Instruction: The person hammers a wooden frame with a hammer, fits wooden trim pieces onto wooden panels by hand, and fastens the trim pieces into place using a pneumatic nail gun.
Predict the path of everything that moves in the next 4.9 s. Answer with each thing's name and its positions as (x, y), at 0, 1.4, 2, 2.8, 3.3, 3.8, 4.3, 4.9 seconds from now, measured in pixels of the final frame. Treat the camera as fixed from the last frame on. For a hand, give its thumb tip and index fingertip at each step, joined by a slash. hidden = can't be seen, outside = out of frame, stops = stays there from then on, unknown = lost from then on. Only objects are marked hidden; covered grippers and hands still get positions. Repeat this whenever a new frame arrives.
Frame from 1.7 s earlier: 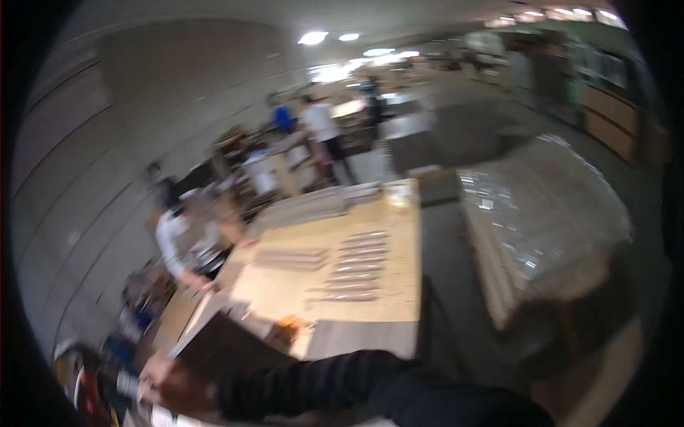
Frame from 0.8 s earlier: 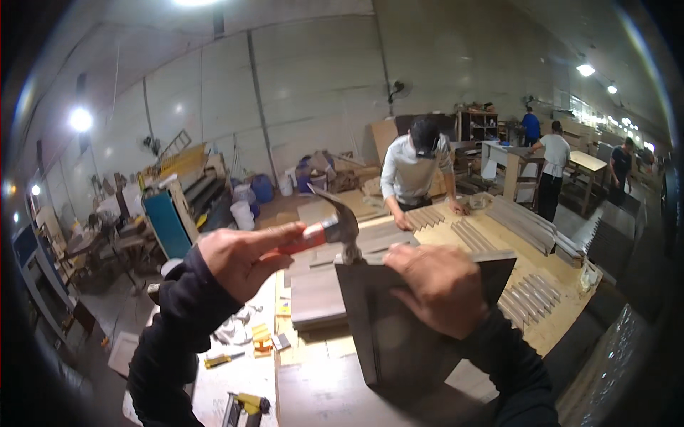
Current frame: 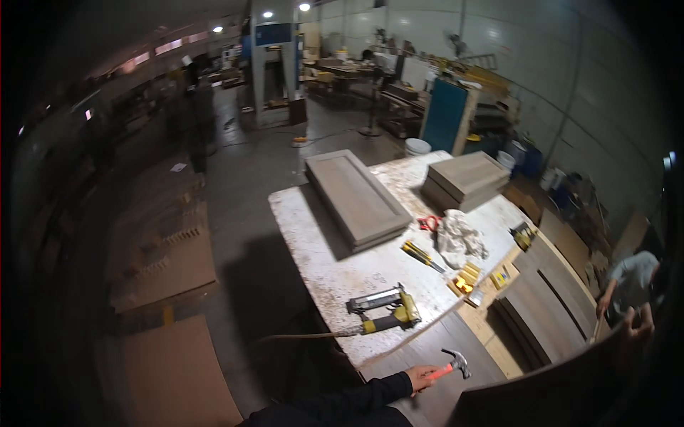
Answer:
claw hammer with red handle: (444, 370) (587, 416) hidden (479, 327) (418, 260) (410, 265) stops
framed grey cabinet door: (556, 397) (498, 390) (507, 393) (478, 382) (439, 418) (444, 409) (465, 417) (484, 424)
left hand: (433, 378)/(439, 364) (495, 385)/(514, 379) (532, 406)/(550, 407) (418, 319)/(421, 306) (400, 275)/(403, 266) (401, 357)/(405, 341) (440, 359)/(442, 339) (462, 351)/(457, 330)
right hand: (619, 313)/(635, 310) outside (509, 422)/(520, 422) outside outside outside outside outside

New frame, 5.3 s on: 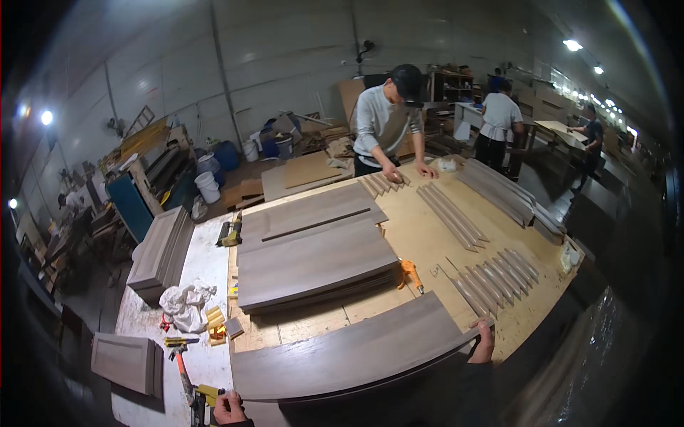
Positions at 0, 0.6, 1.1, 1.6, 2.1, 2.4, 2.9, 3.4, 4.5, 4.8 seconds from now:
framed grey cabinet door: (363, 384) (349, 381) (350, 380) (365, 400) (280, 402) (165, 380) (128, 370) (132, 368) (128, 362) (128, 362)
flat grey wooden panel: (315, 262) (315, 262) (315, 262) (315, 262) (315, 262) (315, 262) (315, 262) (315, 262) (323, 279) (371, 346)
left hand: (251, 396)/(230, 392) (259, 395)/(248, 398) (225, 401)/(225, 402) (229, 414)/(244, 413) outside/(197, 409) (140, 401)/(140, 394) (144, 383)/(136, 394) (145, 392)/(136, 398) (288, 322)/(291, 313) (326, 413)/(333, 401)
right hand: (483, 324)/(476, 325) (479, 319)/(483, 308) (487, 316)/(481, 311) (507, 326)/(506, 324) (433, 361)/(436, 341) (251, 383)/(259, 356) (165, 377)/(180, 359) (181, 391)/(185, 377) (408, 357)/(405, 356) (397, 349)/(395, 345)

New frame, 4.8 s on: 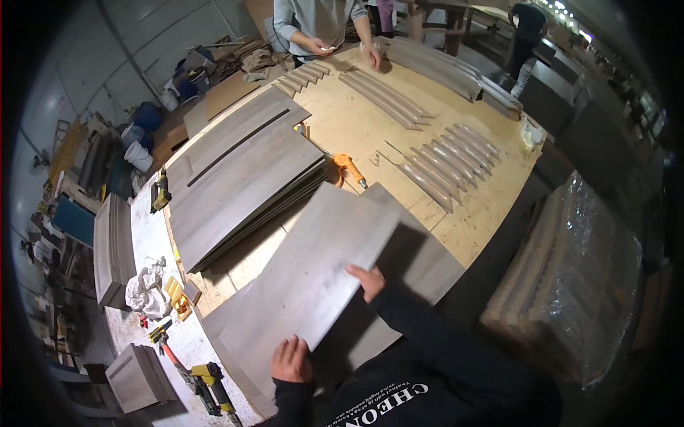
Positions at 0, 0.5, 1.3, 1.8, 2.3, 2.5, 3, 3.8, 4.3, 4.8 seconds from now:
flat grey wooden panel: (315, 272) (336, 311) (342, 285) stops
short mitred trim piece: (425, 187) (425, 187) (429, 187) (431, 218) (388, 246) (385, 253) (383, 251) (395, 245) (390, 245) (390, 246)
left hand: (301, 354)/(302, 340) (342, 368)/(324, 345) (336, 335)/(313, 324) (369, 315)/(345, 298) (401, 255)/(386, 250) (396, 256)/(388, 261) (400, 263)/(373, 261) (383, 210)/(354, 199) (347, 199)/(328, 186) (360, 184)/(340, 171)
right hand: (352, 265)/(350, 259) (403, 302)/(411, 292) (429, 220)/(450, 193) (448, 239)/(443, 239) (418, 269)/(402, 267) (405, 250)/(399, 244) (389, 243)/(389, 241) (409, 224)/(407, 218) (410, 229)/(409, 223) (410, 230)/(409, 225)

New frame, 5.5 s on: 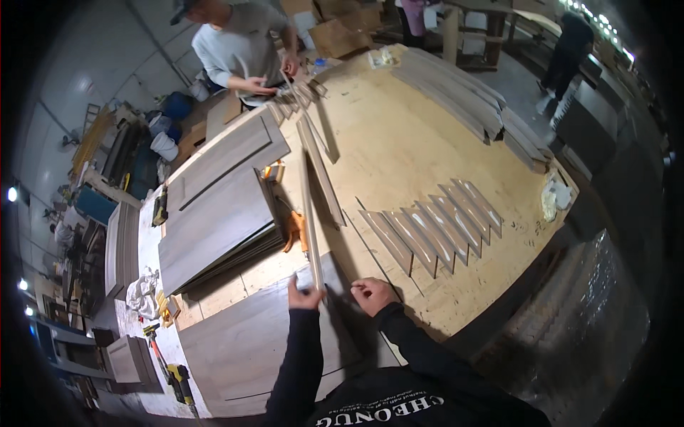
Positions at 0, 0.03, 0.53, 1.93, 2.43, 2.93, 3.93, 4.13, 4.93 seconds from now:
long mitred trim piece: (311, 224) (315, 236) (291, 266) (297, 375) (303, 368) (309, 367) (306, 376) stops
long mitred trim piece: (322, 173) (322, 173) (322, 173) (322, 173) (322, 173) (322, 173) (302, 168) (309, 158) (221, 271)
left hand: (317, 281)/(292, 267) (322, 292)/(298, 278) (358, 366)/(324, 337) (281, 390)/(271, 375) (288, 386)/(281, 370) (285, 385)/(279, 369) (278, 395)/(260, 382) (278, 398)/(258, 383) (240, 309)/(247, 283)
right hand: (352, 289)/(355, 284) (354, 285)/(356, 281) (325, 317)/(321, 307) (373, 343)/(379, 333) (375, 341)/(380, 335) (374, 345)/(379, 339) (315, 215)/(330, 196) (326, 202)/(338, 181) (268, 374)/(277, 335)

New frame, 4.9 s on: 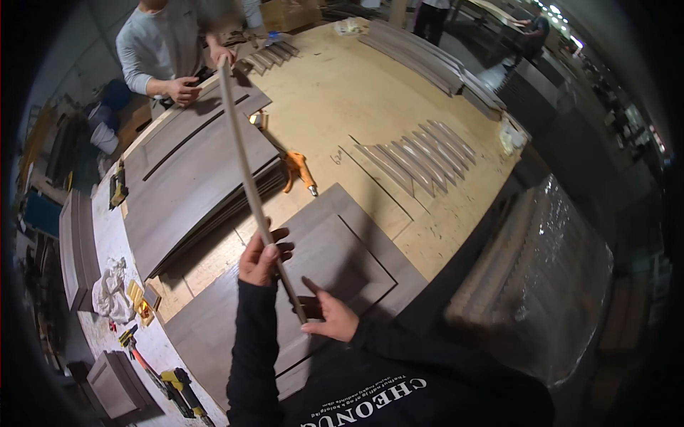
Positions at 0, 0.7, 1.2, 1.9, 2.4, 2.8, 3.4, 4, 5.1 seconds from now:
short mitred trim piece: (361, 253) (351, 245) (351, 245) (361, 257) (361, 257) (361, 257) (361, 257) (361, 257) (382, 245)
long mitred trim piece: (252, 197) (271, 265) (277, 267) (266, 274) stops
short mitred trim piece: (387, 171) (387, 171) (387, 171) (387, 171) (385, 167) (377, 174) (267, 326) (220, 361) (223, 354)
left hand: (270, 246)/(267, 221) (248, 301)/(240, 276) (260, 300)/(253, 279) (261, 292)/(249, 266) (257, 346)/(229, 333) (287, 339)/(262, 325) (287, 334)/(267, 317) (227, 384)/(204, 375) (244, 355)/(221, 352)
right hand: (304, 327)/(303, 281) (350, 250)/(360, 228) (353, 252)/(359, 231) (345, 242)/(353, 224) (384, 198)/(409, 178) (379, 196)/(393, 174) (307, 343)/(299, 312) (260, 369)/(250, 344) (376, 240)/(388, 221)

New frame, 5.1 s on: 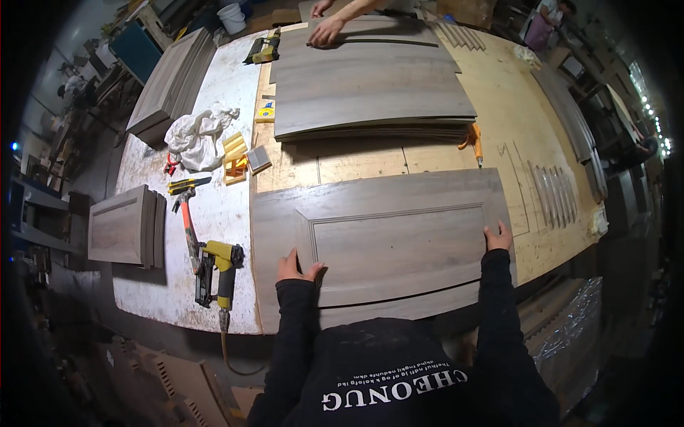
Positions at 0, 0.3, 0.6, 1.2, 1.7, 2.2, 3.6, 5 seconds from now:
long mitred trim piece: (401, 289) (401, 289) (401, 289) (401, 289) (402, 284) (403, 285) (413, 301) (409, 297)
short mitred trim piece: (306, 251) (303, 252) (306, 253) (308, 256) (306, 257) (304, 256) (298, 307) (296, 307)
left hand: (317, 264)/(292, 249) (317, 275)/(294, 258) (312, 279)/(296, 262) (318, 308)/(299, 286) (318, 303)/(305, 288) (325, 305)/(306, 288) (343, 334)/(328, 329) (347, 332)/(329, 326)
right hand: (486, 228)/(500, 219) (486, 225)/(499, 216) (487, 224)/(500, 215) (374, 297)/(375, 267) (335, 303)/(329, 278) (343, 289)/(339, 262) (358, 328)/(343, 306) (356, 328)/(343, 311)

